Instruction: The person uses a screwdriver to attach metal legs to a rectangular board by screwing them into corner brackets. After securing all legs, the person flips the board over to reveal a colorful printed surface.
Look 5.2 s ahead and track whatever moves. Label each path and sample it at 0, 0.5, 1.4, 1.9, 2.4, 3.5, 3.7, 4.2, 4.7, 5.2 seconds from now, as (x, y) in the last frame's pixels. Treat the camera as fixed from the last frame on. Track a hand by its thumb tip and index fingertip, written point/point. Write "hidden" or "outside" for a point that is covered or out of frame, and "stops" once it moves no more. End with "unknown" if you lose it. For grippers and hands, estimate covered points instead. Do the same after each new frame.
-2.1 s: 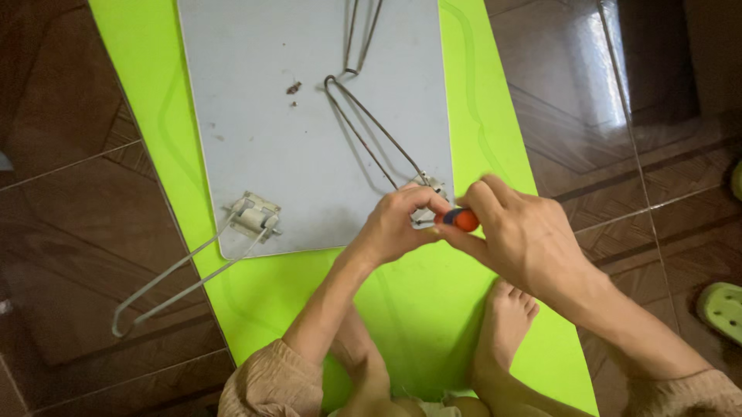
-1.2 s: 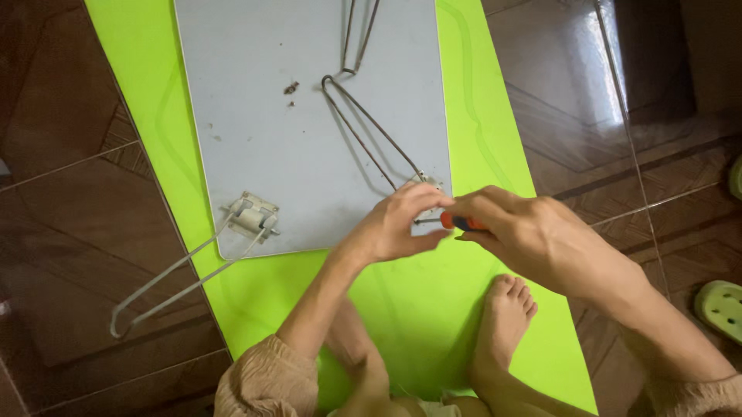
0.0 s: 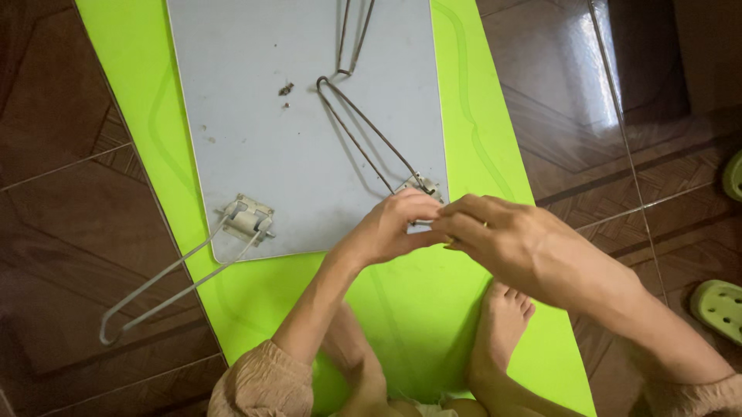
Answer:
orange and blue screwdriver: (450, 219) (452, 219) (453, 219) (482, 199) (473, 203) (453, 210) (448, 214) (454, 210) (458, 203) (439, 218)
left hand: (443, 241)/(450, 222) (448, 229)/(453, 209) (360, 153)/(368, 161) (373, 161)/(388, 161) (371, 152)/(386, 163) stops
right hand: (455, 251)/(450, 227) (452, 245)/(445, 196) (459, 241)/(464, 216) (488, 196)/(504, 173) (476, 204)/(490, 181) (452, 219)/(471, 200) (448, 224)/(465, 206) (457, 219)/(471, 199) (461, 209)/(481, 189) (445, 217)/(476, 208)

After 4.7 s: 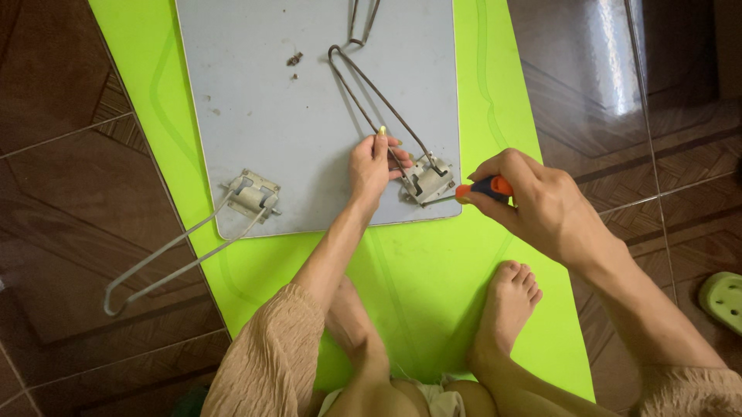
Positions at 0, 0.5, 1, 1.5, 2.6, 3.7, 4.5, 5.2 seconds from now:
orange and blue screwdriver: (470, 192) (449, 207) (460, 213) (453, 217) (454, 211) (586, 128) (522, 114) (497, 125)
dark metal hairpin leg with bracket: (380, 114) (377, 111) (382, 115) (378, 111) (381, 109) (415, 130) (469, 234) (469, 234)
small dark screw: (294, 76) (294, 76) (294, 76) (294, 76) (294, 76) (294, 76) (294, 76) (332, 96)
left hand: (382, 134)/(397, 145) (380, 134)/(394, 145) (382, 137)/(388, 137) (394, 148)/(385, 123) (395, 146)/(388, 123) (421, 180)/(421, 172) (317, 111)/(306, 105) (324, 94)/(320, 87)
right hand: (472, 198)/(494, 179) (456, 206)/(488, 198) (456, 217)/(494, 209) (453, 254)/(460, 231) (469, 236)/(464, 207) (675, 121)/(685, 140) (588, 80)/(608, 102) (590, 102)/(568, 119)

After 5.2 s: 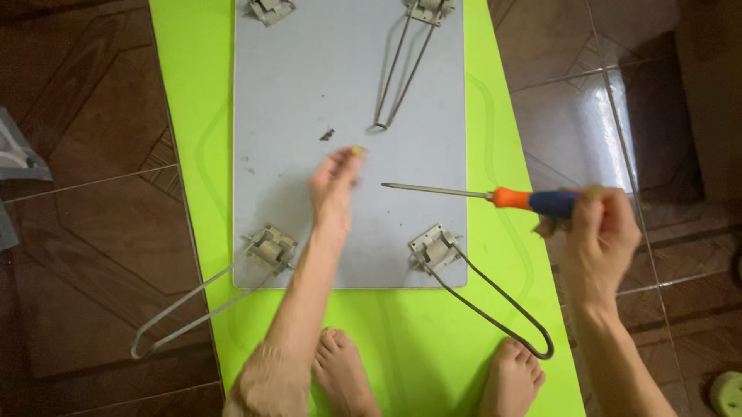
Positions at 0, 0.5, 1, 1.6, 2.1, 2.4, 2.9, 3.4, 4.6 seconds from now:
orange and blue screwdriver: (510, 198) (541, 211) (548, 211) (564, 221) (503, 216) (496, 215) (474, 214) (458, 208) (469, 214)
small dark screw: (366, 160) (398, 181) (400, 178) (431, 202) (439, 217) (437, 218) (437, 222) hidden hidden
left hand: (357, 157)/(353, 150) (387, 182)/(391, 166) (395, 187)/(394, 165) (423, 206)/(421, 180) (414, 235)/(422, 222) (412, 234)/(423, 223) (425, 227)/(426, 212) (456, 219)/(461, 209) (472, 226)/(478, 209)
right hand: (591, 188)/(572, 199) (639, 223)/(602, 236) (643, 213)/(599, 230) (651, 221)/(635, 218) (534, 204)/(551, 201) (515, 200)/(537, 198) (470, 219)/(503, 202) (472, 226)/(461, 193) (484, 227)/(472, 208)

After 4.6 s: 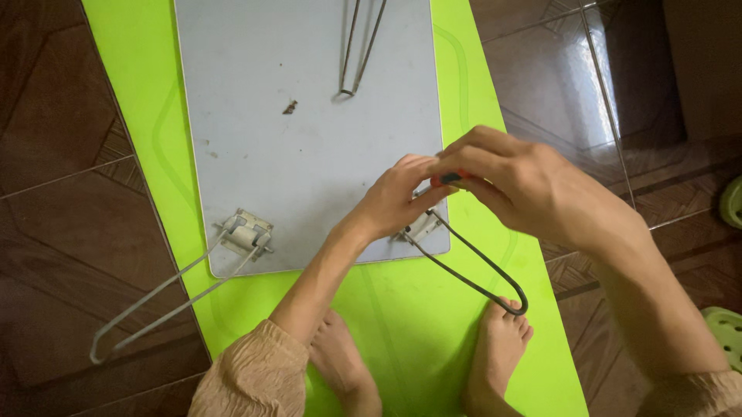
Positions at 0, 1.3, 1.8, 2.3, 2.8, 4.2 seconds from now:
orange and blue screwdriver: (443, 180) (438, 182) (442, 181) (448, 185) (447, 192) (476, 182)
left hand: (453, 194)/(457, 175) (442, 192)/(440, 174) (447, 195)/(442, 175) (455, 196)/(447, 176) (399, 170)/(392, 140) (288, 120)/(278, 111)
right hand: (460, 193)/(446, 174) (451, 202)/(447, 171) (448, 198)/(453, 166) (480, 197)/(469, 167) (438, 217)/(442, 189) (477, 174)/(489, 158)

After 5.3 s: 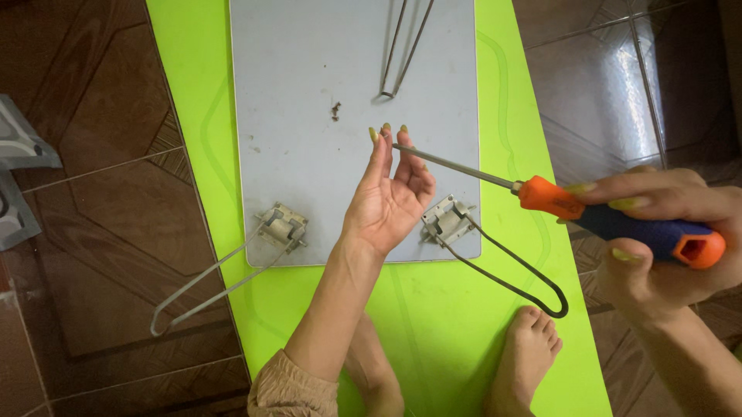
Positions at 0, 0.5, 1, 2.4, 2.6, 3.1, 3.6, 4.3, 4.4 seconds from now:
orange and blue screwdriver: (547, 197) (554, 194) (537, 213) (469, 190) (467, 192) (446, 201) (461, 198) (452, 195) (455, 196)
left hand: (376, 139)/(388, 131) (388, 146)/(405, 144) (386, 145)/(405, 144) (446, 210)/(452, 200) (445, 210)/(450, 200) (435, 213)/(441, 202) (448, 214)/(446, 194) (461, 209)/(454, 190) (454, 210)/(455, 189)
right hand: (615, 243)/(648, 193) (617, 236)/(662, 192) (587, 256)/(607, 231) (457, 185)/(471, 173) (455, 188)/(469, 176) (449, 220)/(445, 190) (448, 206)/(490, 189) (437, 198)/(475, 181) (438, 201)/(468, 175)

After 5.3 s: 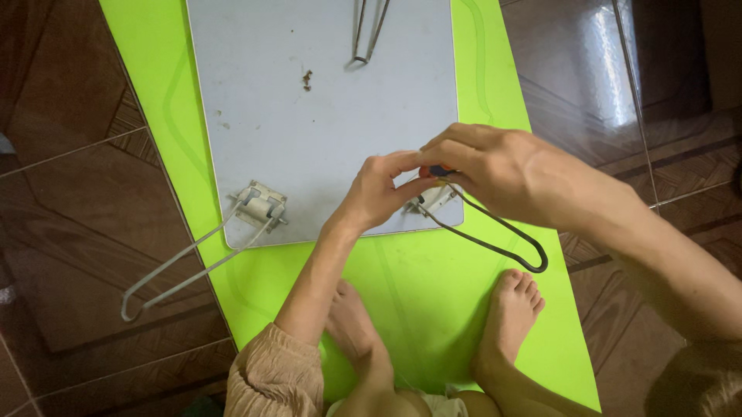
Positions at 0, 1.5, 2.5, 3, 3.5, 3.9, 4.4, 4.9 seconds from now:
orange and blue screwdriver: (431, 171) (432, 182) (434, 186) (430, 187) (424, 182) (430, 164) (511, 110) (489, 122)
gray rectangular board: (328, 91) (328, 91) (328, 91) (328, 91) (328, 91) (328, 91) (328, 91) (313, 43)
left hand: (432, 185)/(437, 162) (438, 192)/(427, 174) (429, 198)/(420, 177) (424, 199)/(408, 178) (418, 202)/(425, 177) (422, 194)/(425, 162) (229, 79)/(209, 88) (202, 79)/(198, 112)
right hand: (443, 188)/(425, 155) (430, 198)/(448, 173) (421, 196)/(459, 175) (442, 204)/(411, 177) (409, 192)/(449, 169) (406, 181)/(430, 161) (467, 62)/(478, 85) (439, 82)/(465, 112)

